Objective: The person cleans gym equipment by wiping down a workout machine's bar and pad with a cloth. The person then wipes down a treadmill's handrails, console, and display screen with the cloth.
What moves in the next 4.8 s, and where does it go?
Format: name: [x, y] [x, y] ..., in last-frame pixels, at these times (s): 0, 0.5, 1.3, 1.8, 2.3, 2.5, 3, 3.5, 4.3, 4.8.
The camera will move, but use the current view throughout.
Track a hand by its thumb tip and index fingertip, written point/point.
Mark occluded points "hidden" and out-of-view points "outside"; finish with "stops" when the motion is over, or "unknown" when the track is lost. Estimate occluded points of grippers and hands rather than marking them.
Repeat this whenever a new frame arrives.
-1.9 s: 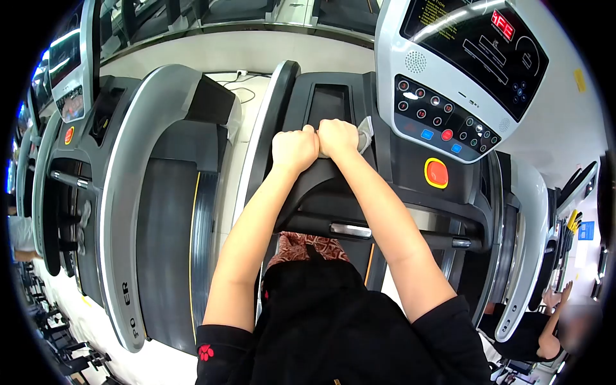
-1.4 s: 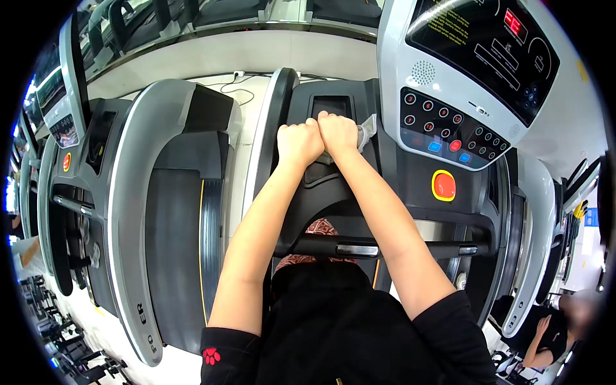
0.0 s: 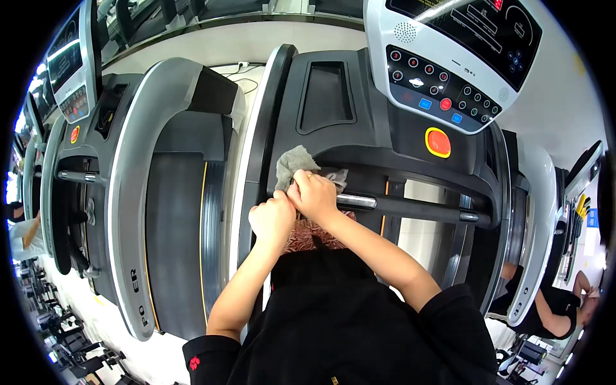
gray cleaning cloth: [304, 169] [376, 188] [321, 187] [309, 193] [408, 192] [443, 206] [482, 208] [428, 207] [469, 220] [456, 216]
left hand: [284, 195]/[280, 205] [363, 201]/[356, 207] [303, 207]/[300, 216] [317, 212]/[311, 214] [396, 205]/[388, 208] [444, 201]/[440, 200] [470, 214]/[469, 210] [398, 211]/[394, 213] [464, 210]/[463, 207] [439, 200]/[433, 202]
right hand: [295, 182]/[302, 182] [371, 193]/[378, 195] [304, 190]/[310, 187] [308, 193]/[313, 187] [404, 201]/[409, 197] [443, 204]/[446, 201] [470, 215]/[473, 214] [410, 221]/[411, 213] [481, 214]/[483, 218] [449, 202]/[449, 205]

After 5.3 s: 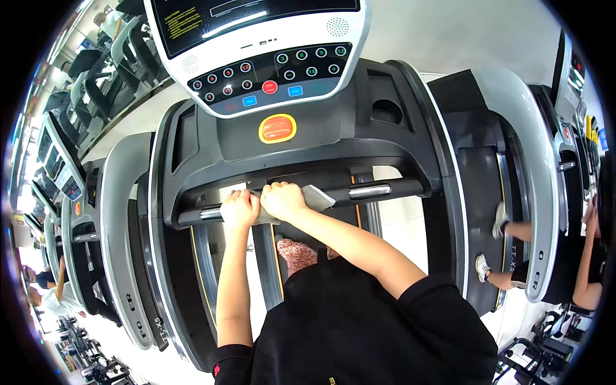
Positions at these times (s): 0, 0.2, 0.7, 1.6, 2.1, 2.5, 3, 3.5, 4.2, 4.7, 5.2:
gray cleaning cloth: [300, 200] [313, 200] [388, 191] [424, 195] [436, 165] [428, 140] [414, 107] [407, 90] [413, 100] [436, 149] [433, 139]
left hand: [252, 195]/[247, 199] [266, 193]/[261, 197] [361, 178]/[354, 182] [440, 156]/[430, 158] [438, 153]/[430, 153] [431, 122]/[420, 127] [415, 90]/[407, 96] [408, 75]/[398, 81] [412, 88]/[403, 92] [435, 156]/[429, 158] [432, 137]/[425, 141]
right hand: [268, 195]/[274, 195] [281, 194]/[289, 193] [373, 181]/[378, 181] [448, 166]/[448, 174] [440, 157]/[443, 160] [437, 129]/[437, 133] [420, 93]/[423, 99] [408, 77]/[415, 84] [414, 90]/[420, 96] [442, 158]/[444, 160] [438, 141]/[439, 143]

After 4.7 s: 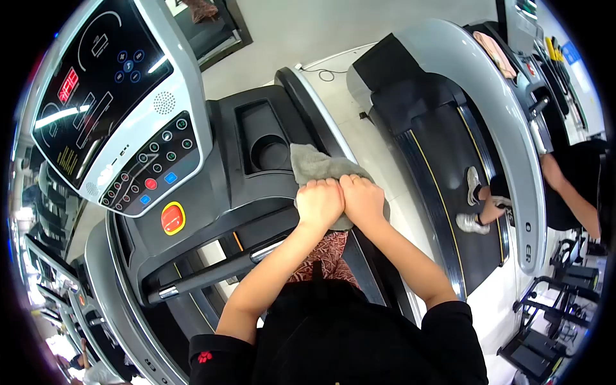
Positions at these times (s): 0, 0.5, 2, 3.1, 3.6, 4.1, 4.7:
gray cleaning cloth: [333, 178] [327, 166] [360, 213] [418, 341] [415, 338] [405, 314] [314, 174]
left hand: [334, 187]/[328, 191] [325, 164]/[320, 170] [364, 213]/[354, 216] [437, 356]/[434, 350] [432, 352]/[426, 346] [425, 303]/[416, 299] [292, 171]/[286, 180]
right hand: [344, 187]/[347, 188] [335, 166]/[337, 168] [369, 220]/[372, 222] [434, 353]/[429, 354] [433, 351]/[429, 353] [425, 307]/[424, 309] [294, 170]/[301, 170]

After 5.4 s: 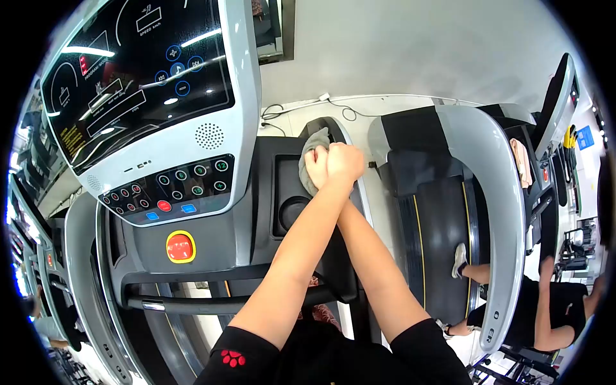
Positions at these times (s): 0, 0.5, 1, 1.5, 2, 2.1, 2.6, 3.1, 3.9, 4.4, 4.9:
gray cleaning cloth: [314, 159] [314, 196] [237, 272] [230, 221] [245, 201] [245, 199] [261, 181] [268, 161] [302, 164] [268, 198] [250, 226]
left hand: [355, 160]/[350, 161] [359, 213]/[351, 212] [263, 295]/[257, 289] [273, 250]/[268, 252] [284, 206]/[279, 217] [287, 214]/[281, 222] [300, 182]/[294, 185] [306, 155]/[299, 158] [276, 236]/[270, 243] [239, 230]/[237, 245] [230, 233]/[238, 238]
right hand: [309, 151]/[315, 157] [307, 204]/[331, 204] [220, 282]/[230, 273] [243, 226]/[254, 235] [254, 200]/[263, 207] [257, 198]/[265, 205] [275, 173]/[282, 178] [280, 158]/[285, 164] [285, 166]/[292, 168] [250, 213]/[261, 216] [248, 211]/[258, 215]

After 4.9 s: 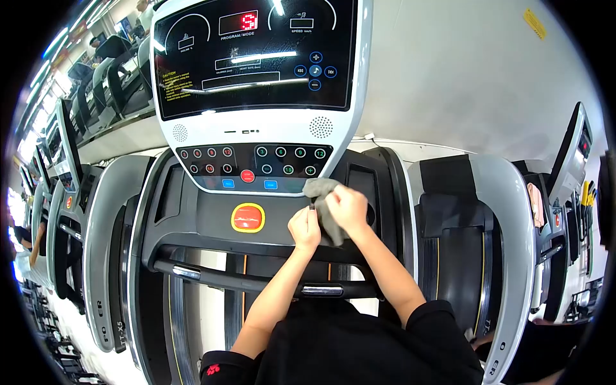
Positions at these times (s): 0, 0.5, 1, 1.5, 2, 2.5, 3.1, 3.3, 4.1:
gray cleaning cloth: [327, 207] [337, 195] [343, 200] [358, 182] [352, 178] [335, 201] [359, 208] [366, 203] [366, 202]
left hand: [311, 208]/[313, 216] [322, 210]/[315, 221] [323, 210]/[317, 222] [324, 210]/[318, 222] [335, 214]/[327, 222] [327, 210]/[322, 219] stops
right hand: [330, 193]/[336, 200] [330, 185]/[336, 191] [346, 169]/[349, 177] [368, 148]/[369, 152] [341, 183]/[346, 186] [342, 192]/[348, 196] [361, 196]/[365, 200] [349, 217]/[355, 218] [370, 185]/[370, 193]

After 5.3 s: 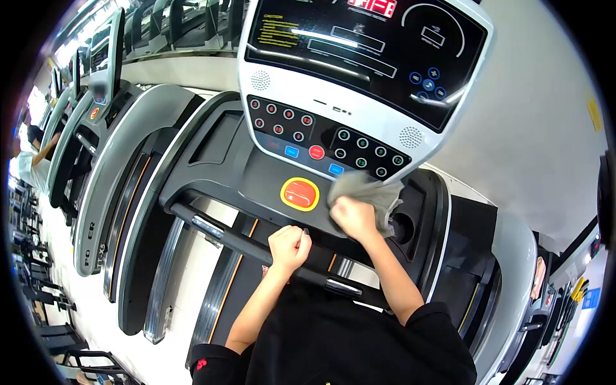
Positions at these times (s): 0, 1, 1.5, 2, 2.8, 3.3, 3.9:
gray cleaning cloth: [366, 198] [262, 201] [309, 220] [228, 194] [380, 260] [310, 230] [221, 200]
left hand: [305, 233]/[297, 243] [215, 221]/[208, 230] [287, 234]/[293, 225] [223, 206]/[215, 205] [363, 270]/[363, 266] [293, 240]/[288, 238] [213, 205]/[211, 205]
right hand: [339, 205]/[345, 207] [236, 212]/[242, 216] [310, 235]/[317, 237] [222, 206]/[227, 205] [368, 269]/[372, 271] [297, 241]/[304, 242] [219, 210]/[224, 206]

